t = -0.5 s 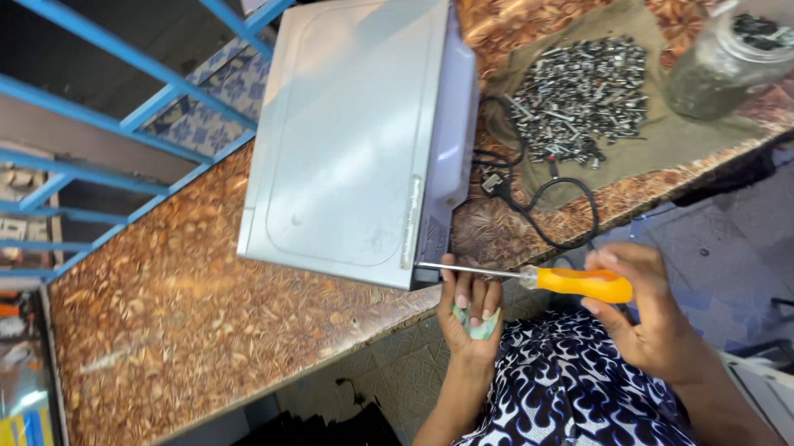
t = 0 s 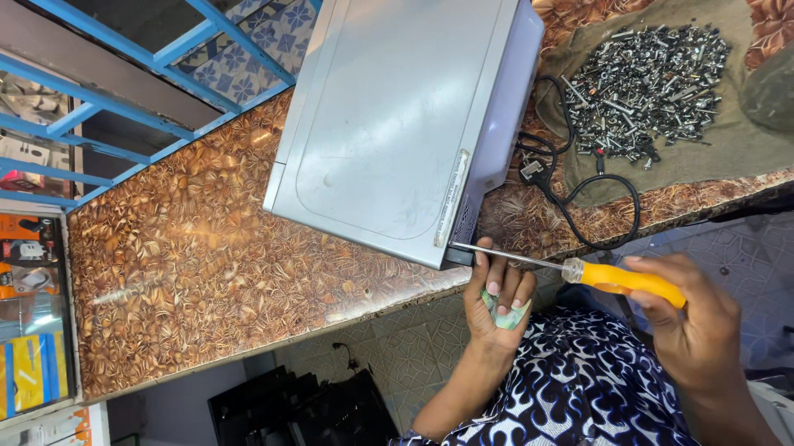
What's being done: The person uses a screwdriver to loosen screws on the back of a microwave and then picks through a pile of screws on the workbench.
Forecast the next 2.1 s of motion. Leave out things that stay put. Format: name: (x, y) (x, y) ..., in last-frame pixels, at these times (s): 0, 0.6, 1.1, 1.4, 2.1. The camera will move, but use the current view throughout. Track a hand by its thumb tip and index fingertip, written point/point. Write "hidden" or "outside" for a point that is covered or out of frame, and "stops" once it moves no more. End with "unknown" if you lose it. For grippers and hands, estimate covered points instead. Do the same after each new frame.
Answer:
yellow-handled screwdriver: (586, 273) (585, 270) (577, 283) (585, 273) (588, 289)
crumpled green paper: (506, 316) (504, 317) (502, 318) (497, 325) (490, 320)
left hand: (482, 256)/(488, 243) (481, 256)/(489, 245) (477, 257)/(486, 251) (478, 266)/(487, 246) (460, 258)/(490, 231)
right hand: (638, 296)/(633, 262) (635, 304)/(656, 257) (607, 302)/(611, 272) (614, 307)/(608, 262) (589, 317)/(595, 277)

